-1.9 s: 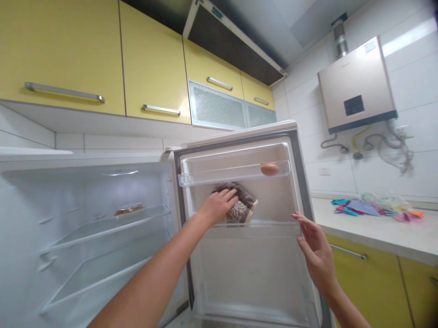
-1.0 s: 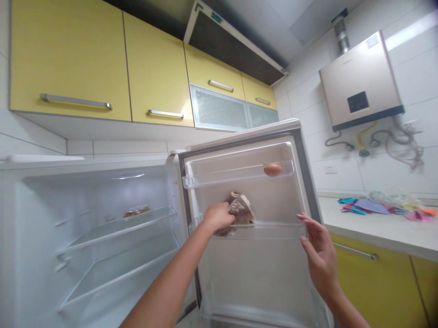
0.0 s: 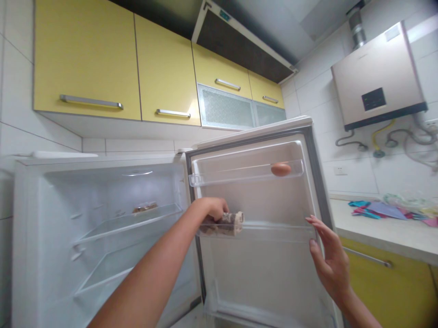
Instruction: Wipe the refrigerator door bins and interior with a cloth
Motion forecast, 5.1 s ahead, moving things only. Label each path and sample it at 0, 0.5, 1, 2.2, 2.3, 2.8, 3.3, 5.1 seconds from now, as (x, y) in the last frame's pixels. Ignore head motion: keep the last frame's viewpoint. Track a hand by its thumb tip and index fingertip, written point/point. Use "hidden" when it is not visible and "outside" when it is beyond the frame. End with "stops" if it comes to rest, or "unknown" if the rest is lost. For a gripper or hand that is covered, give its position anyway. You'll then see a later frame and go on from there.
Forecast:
brown patterned cloth: (226, 223) (241, 217) (281, 211) (253, 226) (252, 226) (274, 230) hidden hidden
left hand: (217, 222)/(227, 224) (237, 224)/(241, 220) (279, 214)/(279, 210) (245, 247)/(252, 218) (240, 246)/(244, 216) (217, 234)/(222, 220) (214, 232)/(224, 220) (212, 235)/(224, 220)
right hand: (310, 243)/(312, 225) (311, 232)/(311, 219) (311, 234)/(311, 219) (255, 249)/(246, 222) (250, 244)/(242, 220) (275, 242)/(270, 220) unknown

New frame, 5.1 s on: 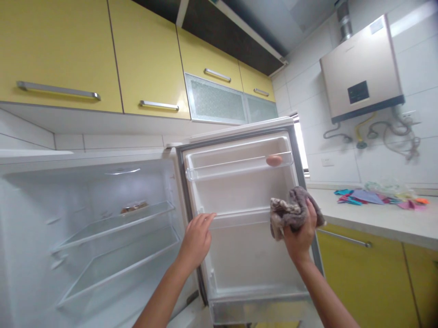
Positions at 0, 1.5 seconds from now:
left hand: (206, 231)/(217, 215) (202, 223)/(204, 216)

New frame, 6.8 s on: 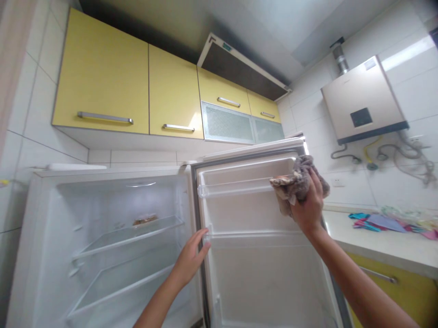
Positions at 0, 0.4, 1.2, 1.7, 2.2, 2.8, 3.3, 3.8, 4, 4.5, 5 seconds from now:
brown patterned cloth: (298, 185) (282, 188) (257, 189) (281, 187) (217, 195) (256, 187) (275, 181) (269, 179) (250, 181) (217, 183) (253, 176)
left hand: (209, 242)/(209, 230) (200, 206)/(197, 186) (198, 205)/(205, 185) (200, 205)/(204, 184) (203, 196)/(192, 180) (210, 193)/(210, 186) (210, 195)/(210, 185) (209, 198)/(211, 186) stops
right hand: (291, 191)/(304, 172) (262, 198)/(261, 178) (247, 202)/(238, 184) (267, 193)/(267, 175) (204, 190)/(204, 185) (241, 182)/(246, 183) (264, 176)/(264, 178) (259, 177)/(259, 176) (243, 178)/(241, 177) (213, 173)/(215, 176) (248, 169)/(246, 169)

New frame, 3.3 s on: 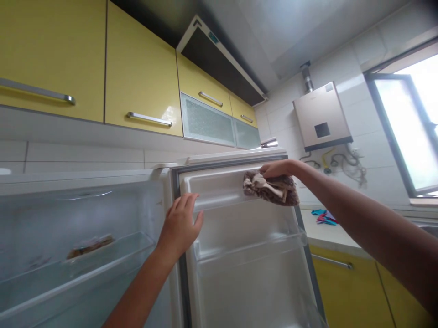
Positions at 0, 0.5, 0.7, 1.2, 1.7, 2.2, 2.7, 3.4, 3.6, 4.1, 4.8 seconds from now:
brown patterned cloth: (272, 189) (263, 186) (243, 189) (207, 192) (248, 183) (267, 179) (231, 185) (199, 195) (216, 203) (221, 236) (227, 204)
left hand: (200, 209)/(200, 196) (199, 213)/(201, 197) (198, 215)/(201, 197) (195, 216)/(199, 197) (195, 215)/(200, 197) (195, 216)/(199, 196) (196, 219)/(199, 197) (190, 222)/(195, 202) (194, 225)/(190, 208) (213, 227)/(215, 218) (234, 221)/(243, 196)
right hand: (261, 183)/(259, 184) (253, 183)/(251, 182) (236, 185)/(233, 184) (202, 180)/(202, 183) (243, 174)/(239, 174) (267, 170)/(263, 169) (231, 175)/(226, 176) (212, 192)/(200, 176) (232, 212)/(212, 205) (248, 242)/(219, 227) (304, 182)/(297, 172)

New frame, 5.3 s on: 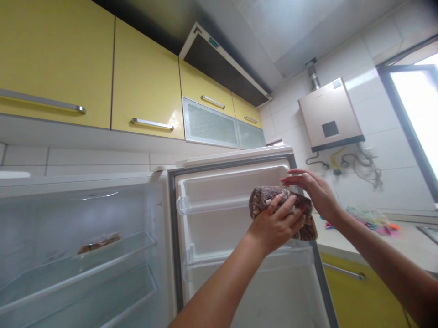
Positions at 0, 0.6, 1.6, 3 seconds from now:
brown patterned cloth: (282, 210) (175, 236) (290, 216) (294, 213)
left hand: (293, 227)/(308, 218) (179, 228)/(173, 224) (288, 203)/(295, 201) (302, 227)/(321, 217)
right hand: (303, 174)/(289, 174) (302, 183)/(288, 182) (302, 184)/(283, 183) unknown

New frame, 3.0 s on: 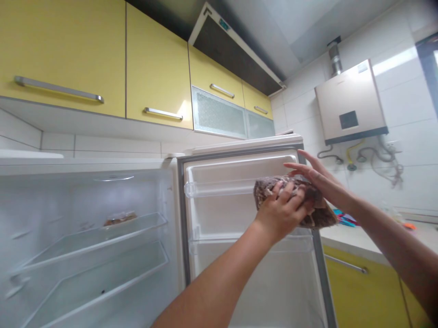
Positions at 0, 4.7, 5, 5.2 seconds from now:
brown patterned cloth: (294, 200) outside outside outside
left hand: (301, 213)/(321, 205) outside outside outside

